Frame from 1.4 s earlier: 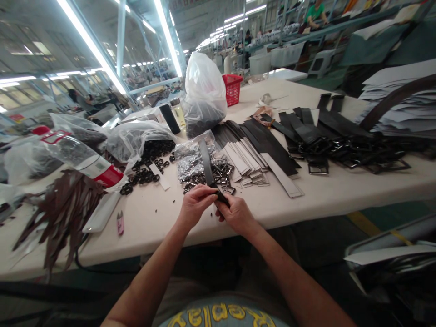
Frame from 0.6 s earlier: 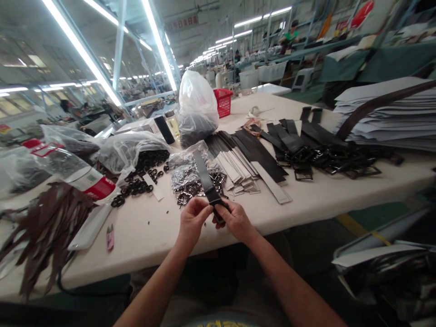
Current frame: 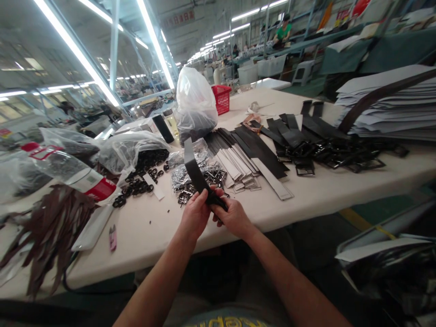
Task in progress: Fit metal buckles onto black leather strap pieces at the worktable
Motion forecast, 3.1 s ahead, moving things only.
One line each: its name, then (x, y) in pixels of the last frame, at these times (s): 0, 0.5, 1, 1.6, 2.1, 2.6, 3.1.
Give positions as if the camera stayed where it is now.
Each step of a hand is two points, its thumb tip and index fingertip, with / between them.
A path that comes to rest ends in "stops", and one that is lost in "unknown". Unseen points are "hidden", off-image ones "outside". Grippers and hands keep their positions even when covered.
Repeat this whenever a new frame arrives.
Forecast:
black leather strap with buckle: (196, 176) (196, 183) (183, 172) (195, 187) (193, 188) (197, 182) (200, 183)
left hand: (208, 190)/(214, 189) (210, 200)/(215, 195) (215, 201)/(220, 198) (209, 198)/(214, 199) (209, 196)/(216, 198) (203, 196)/(215, 192) (211, 201)/(220, 192)
right hand: (210, 206)/(212, 205) (210, 206)/(209, 205) (210, 206)/(211, 213) (207, 217)/(205, 210) (208, 211)/(209, 214) (209, 208)/(211, 212) (212, 207)/(213, 211)

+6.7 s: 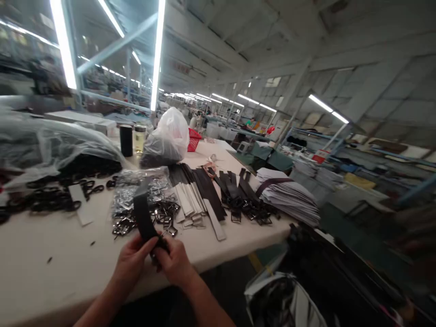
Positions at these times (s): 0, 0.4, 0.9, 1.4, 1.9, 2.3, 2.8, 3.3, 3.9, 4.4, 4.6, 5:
black leather strap with buckle: (144, 218) (186, 179) (228, 188) hidden hidden hidden hidden hidden hidden hidden hidden hidden
black leather strap: hidden hidden (208, 194) (212, 199) (164, 221) (144, 254) (149, 281) (157, 290) (158, 300) (182, 271) (172, 281) (168, 278)
left hand: (157, 237)/(157, 232) (156, 234)/(159, 223) (163, 235)/(164, 226) (165, 239)/(169, 234) (134, 222)/(164, 218) (99, 232)/(99, 232) (144, 284)/(147, 275) (138, 284)/(144, 289) (151, 302)/(157, 293) (136, 281)/(141, 296) (148, 275)/(152, 287) (156, 275)/(159, 283)
right hand: (156, 245)/(155, 249) (192, 194)/(194, 197) (231, 195)/(232, 193) (213, 209)/(216, 209) (190, 249)/(182, 245) (197, 269)/(188, 271) (142, 293)/(148, 269) (156, 295)/(156, 287) (158, 296)/(157, 306) (177, 271)/(176, 275) (167, 281)/(166, 280) (164, 278)/(163, 278)

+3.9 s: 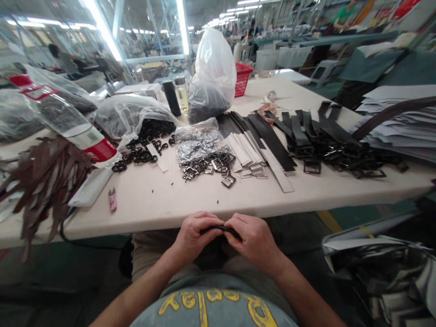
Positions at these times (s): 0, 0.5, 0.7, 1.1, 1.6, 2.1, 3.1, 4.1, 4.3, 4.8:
black leather strap: (228, 231) (247, 214) (238, 220) (234, 217) (250, 200) (249, 201) (243, 210) (229, 217) (236, 214) (226, 214)
small black keeper loop: hidden hidden hidden hidden (152, 159) (176, 163) (237, 205) (224, 214) (227, 210) hidden
left hand: (223, 231)/(227, 226) (207, 215)/(214, 225) (217, 212)/(221, 221) (223, 213)/(227, 219) (156, 162)/(158, 161) (174, 163)/(177, 169) (235, 206)/(235, 199) (224, 215)/(222, 212) (223, 212)/(220, 214) (221, 211)/(218, 219)
right hand: (228, 228)/(228, 234) (242, 213)/(241, 216) (233, 219)/(233, 218) (231, 217)/(230, 216) (243, 200)/(246, 202) (242, 199)/(244, 201) (239, 210)/(239, 208) (233, 218)/(236, 226) (231, 218)/(231, 220) unknown

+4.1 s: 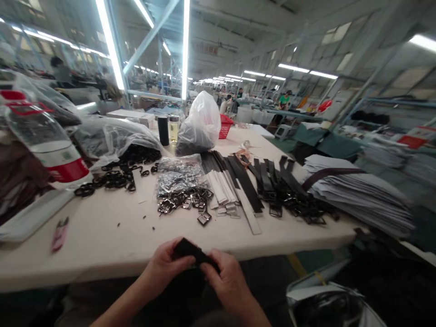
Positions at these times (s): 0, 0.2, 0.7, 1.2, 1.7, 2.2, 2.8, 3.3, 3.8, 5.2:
black leather strap: (203, 260) (210, 256) (200, 256) (221, 257) (240, 258) (240, 262) (243, 267) (221, 279) (241, 278) (212, 233)
metal buckle: hidden hidden hidden hidden hidden (173, 203) (167, 198) (210, 214) stops
left hand: (198, 257)/(196, 252) (198, 254)/(194, 256) (196, 251)/(191, 261) (150, 190)/(152, 193) (170, 206)/(173, 203) (170, 206)/(172, 203) (173, 195)/(171, 197) (205, 207)/(204, 208) (204, 214)/(208, 218) (202, 206)/(212, 209)
right hand: (207, 261)/(209, 271) (204, 261)/(204, 262) unknown

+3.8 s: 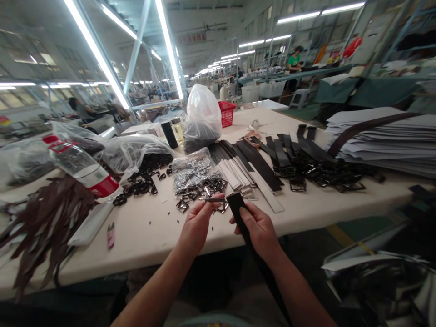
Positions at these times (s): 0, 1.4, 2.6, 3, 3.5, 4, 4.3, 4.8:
black leather strap: (257, 254) (224, 218) (228, 219) (226, 220) (216, 222) (216, 226) (215, 230) (221, 250)
metal buckle: (215, 201) (216, 202) (220, 207) (216, 207) (211, 214) (213, 217) (210, 215) (213, 215)
left hand: (211, 202)/(215, 206) (209, 196)/(220, 197) (219, 216)/(221, 217) (211, 210)/(211, 212) (208, 211)/(208, 208) (207, 211)/(210, 211) (208, 213)/(207, 212) (187, 218)/(207, 222)
right hand: (239, 208)/(233, 214) (223, 216)/(219, 220) (219, 219)/(220, 227) (218, 221)/(225, 232) (217, 226)/(220, 237) (217, 226)/(218, 237) (214, 229)/(216, 240) (212, 224)/(211, 233)

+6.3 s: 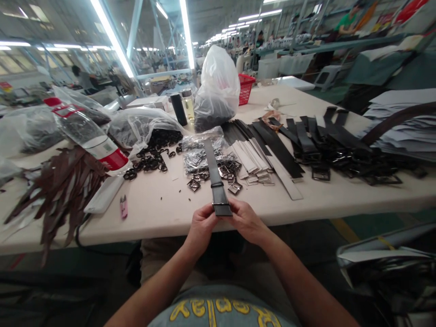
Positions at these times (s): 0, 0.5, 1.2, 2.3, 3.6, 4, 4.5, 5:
black leather strap: (215, 176) (217, 172) (221, 170) (214, 169) (208, 172) (206, 173) (205, 175) (203, 177)
small black keeper loop: (217, 185) (219, 178) (222, 171) (217, 177) hidden hidden hidden hidden
metal buckle: (222, 209) (224, 200) (230, 193) (225, 194) (226, 197) stops
left hand: (222, 212)/(224, 207) (227, 208)/(229, 207) (168, 175)/(171, 174) (217, 195)/(213, 195) (219, 195)/(221, 191) (215, 193)/(219, 190) (212, 193)/(216, 192) (212, 196)/(213, 193)
right hand: (218, 214)/(213, 208) (222, 199)/(214, 200) (226, 190)/(224, 192) (222, 193)/(221, 199) (218, 197)/(219, 203) (217, 200)/(218, 205) (217, 202)/(219, 208) (218, 202)/(215, 205)

